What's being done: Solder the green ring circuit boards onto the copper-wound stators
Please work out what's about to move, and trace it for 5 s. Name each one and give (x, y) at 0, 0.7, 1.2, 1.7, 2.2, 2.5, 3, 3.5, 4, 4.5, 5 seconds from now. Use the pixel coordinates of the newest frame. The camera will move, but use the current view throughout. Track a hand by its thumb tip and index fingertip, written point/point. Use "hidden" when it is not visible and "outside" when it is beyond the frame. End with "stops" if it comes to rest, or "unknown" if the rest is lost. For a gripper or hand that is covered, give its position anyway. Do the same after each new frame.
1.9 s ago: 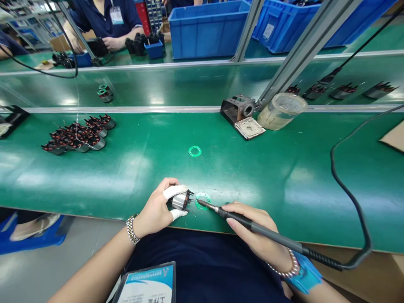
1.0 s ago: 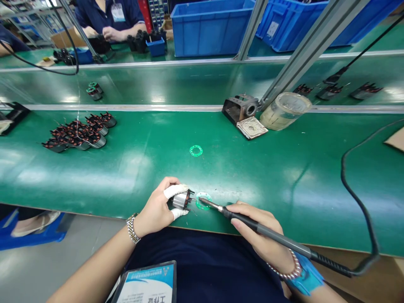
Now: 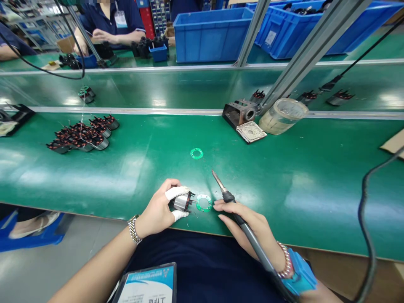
soldering iron: (245, 228) (241, 212) (218, 209) (214, 208) (209, 210) (209, 210) (213, 209) (213, 211) (211, 216) (238, 231) (245, 237)
copper-wound stator: (182, 201) (192, 200) (188, 201) (189, 202) (189, 202) (189, 202) (191, 204) stops
green ring circuit board: (203, 203) (212, 200) (195, 201) stops
left hand: (186, 209)/(189, 191) (197, 213)/(191, 190) (196, 211)/(193, 189) (196, 212)/(193, 190) (193, 210)/(192, 188) (193, 210)/(192, 188) (190, 212)/(187, 187) (185, 192)/(186, 189) stops
right hand: (222, 213)/(216, 207) (210, 209)/(218, 191) (193, 212)/(196, 190) (189, 211)/(192, 193) (190, 206)/(190, 191) (189, 207)/(191, 193) (192, 215)/(194, 194) (194, 210)/(194, 194) (194, 206)/(189, 202) (215, 215)/(207, 209) (219, 220)/(206, 214)

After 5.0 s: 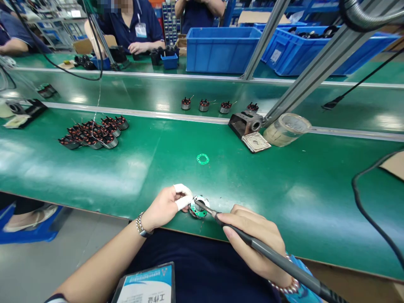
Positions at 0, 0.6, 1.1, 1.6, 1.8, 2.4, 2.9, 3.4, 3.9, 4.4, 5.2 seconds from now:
soldering iron: (254, 242) (225, 217) (223, 219) (212, 216) (208, 218) (257, 240) (257, 240) (234, 221) (224, 218) (216, 219) (260, 245)
left hand: (194, 197)/(192, 201) (194, 198)/(192, 200) (195, 217)/(192, 218) (194, 199)/(190, 205) (194, 199)/(190, 205) (194, 199)/(189, 204) (193, 198)/(189, 204) (194, 198)/(189, 203) (190, 213)/(193, 208) (199, 203)/(192, 205) (194, 202)/(191, 204)
right hand: (227, 225)/(215, 218) (206, 213)/(201, 200) (203, 213)/(201, 197) (200, 202)/(192, 200) (197, 203)/(189, 198) (228, 222)/(217, 217) (227, 223)/(215, 220) (215, 210)/(206, 205) (204, 214)/(203, 199) (203, 204)/(194, 201) (234, 226)/(222, 222)

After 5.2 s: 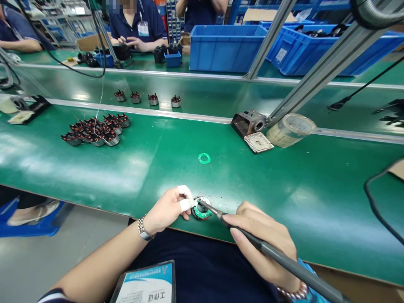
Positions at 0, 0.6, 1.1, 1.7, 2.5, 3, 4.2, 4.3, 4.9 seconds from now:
soldering iron: (262, 246) (258, 236) (224, 222) (222, 220) (226, 215) (225, 216) (228, 219) stops
left hand: (195, 201)/(192, 203) (195, 200)/(191, 202) (195, 200)/(194, 192) (186, 205)/(191, 203) (188, 209)/(194, 193) (194, 205)/(196, 208) (195, 210)/(198, 209) (195, 209)/(197, 210) (193, 208)/(198, 202)
right hand: (235, 226)/(223, 221) (237, 221)/(230, 210) (204, 215)/(205, 200) (204, 213)/(204, 200) (208, 213)/(209, 194) (207, 212)/(206, 197) (209, 218)/(208, 201) stops

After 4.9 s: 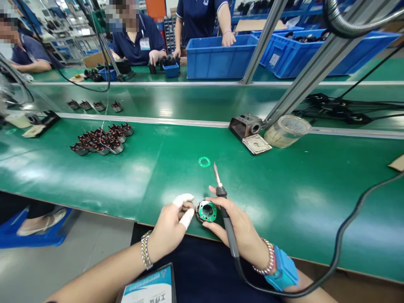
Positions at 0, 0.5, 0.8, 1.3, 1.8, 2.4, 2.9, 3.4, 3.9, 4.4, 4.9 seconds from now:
soldering iron: (227, 221) (223, 169) (208, 163) (219, 208) (223, 213) (225, 219) (229, 223) (258, 230) (252, 229) stops
copper-wound stator: (205, 213) (185, 160) (183, 134) (138, 162) (170, 193) (183, 203) (191, 209) (187, 205) stops
green ring circuit board: (207, 210) (185, 157) (182, 131) stops
green ring circuit board: (204, 162) (204, 162) (204, 159) (208, 198) (209, 201) stops
left hand: (195, 210)/(199, 204) (188, 164)/(183, 153) (179, 145)/(174, 127) (143, 164)/(143, 161) (158, 198)/(156, 177) (187, 215)/(187, 191) (193, 218)/(195, 195) (192, 214)/(191, 192) stops
right hand: (208, 219)/(209, 201) (212, 172)/(210, 160) (201, 162)/(198, 154) (210, 205)/(204, 195) (215, 205)/(207, 197) (210, 209)/(207, 202) (216, 210)/(211, 207) (233, 218)/(227, 214) stops

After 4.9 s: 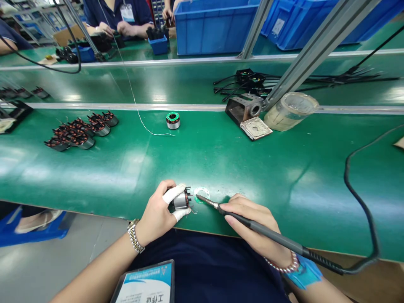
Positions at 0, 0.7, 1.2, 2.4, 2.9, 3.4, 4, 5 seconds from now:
soldering iron: (253, 226) (251, 225) (250, 225) (252, 224) (323, 151) (287, 175) (251, 209) (217, 204)
copper-wound stator: (181, 199) (182, 199) (181, 198) (182, 198) (182, 198) (181, 196) (192, 200) (190, 200)
green ring circuit board: (202, 195) (202, 195) (202, 195) (202, 195) (202, 195) (202, 195) (219, 199) (198, 198)
left hand: (185, 205)/(186, 184) (186, 205)/(186, 184) (185, 204)/(185, 183) (186, 204)/(186, 183) (184, 202)/(184, 184) (185, 203)/(185, 183) (197, 208)/(195, 186) (197, 208)/(199, 186)
right hand: (228, 214)/(220, 210) (227, 214)/(218, 211) (226, 214)/(217, 210) (227, 213)/(218, 208) (298, 137)/(299, 126) (259, 158)/(254, 154) (222, 195)/(228, 182) (193, 207)/(195, 183)

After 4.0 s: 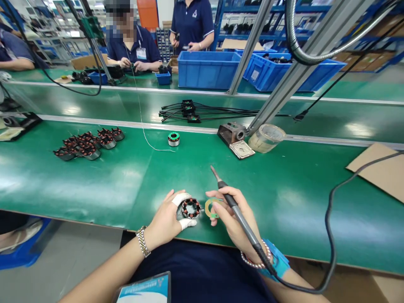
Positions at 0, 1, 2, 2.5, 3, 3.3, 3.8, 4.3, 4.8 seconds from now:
soldering iron: (239, 215) (211, 211) (206, 215) (206, 215) (220, 213) (215, 212) (215, 212) (229, 225) (207, 215)
green ring circuit board: (213, 208) (195, 207) stops
left hand: (193, 218)/(192, 197) (193, 219)/(195, 197) (192, 219)/(193, 197) (194, 219)/(194, 195) (197, 223)/(193, 193) (196, 221)/(194, 196) (196, 221)/(194, 195) (177, 216)/(181, 193) (180, 204)/(181, 204)
right hand: (215, 203)/(220, 192) (190, 215)/(193, 192) (187, 214)/(186, 198) (188, 217)/(187, 199) (197, 218)/(198, 195) (195, 216)/(195, 200) (196, 217)/(197, 197) (208, 221)/(211, 204) (193, 217)/(191, 198)

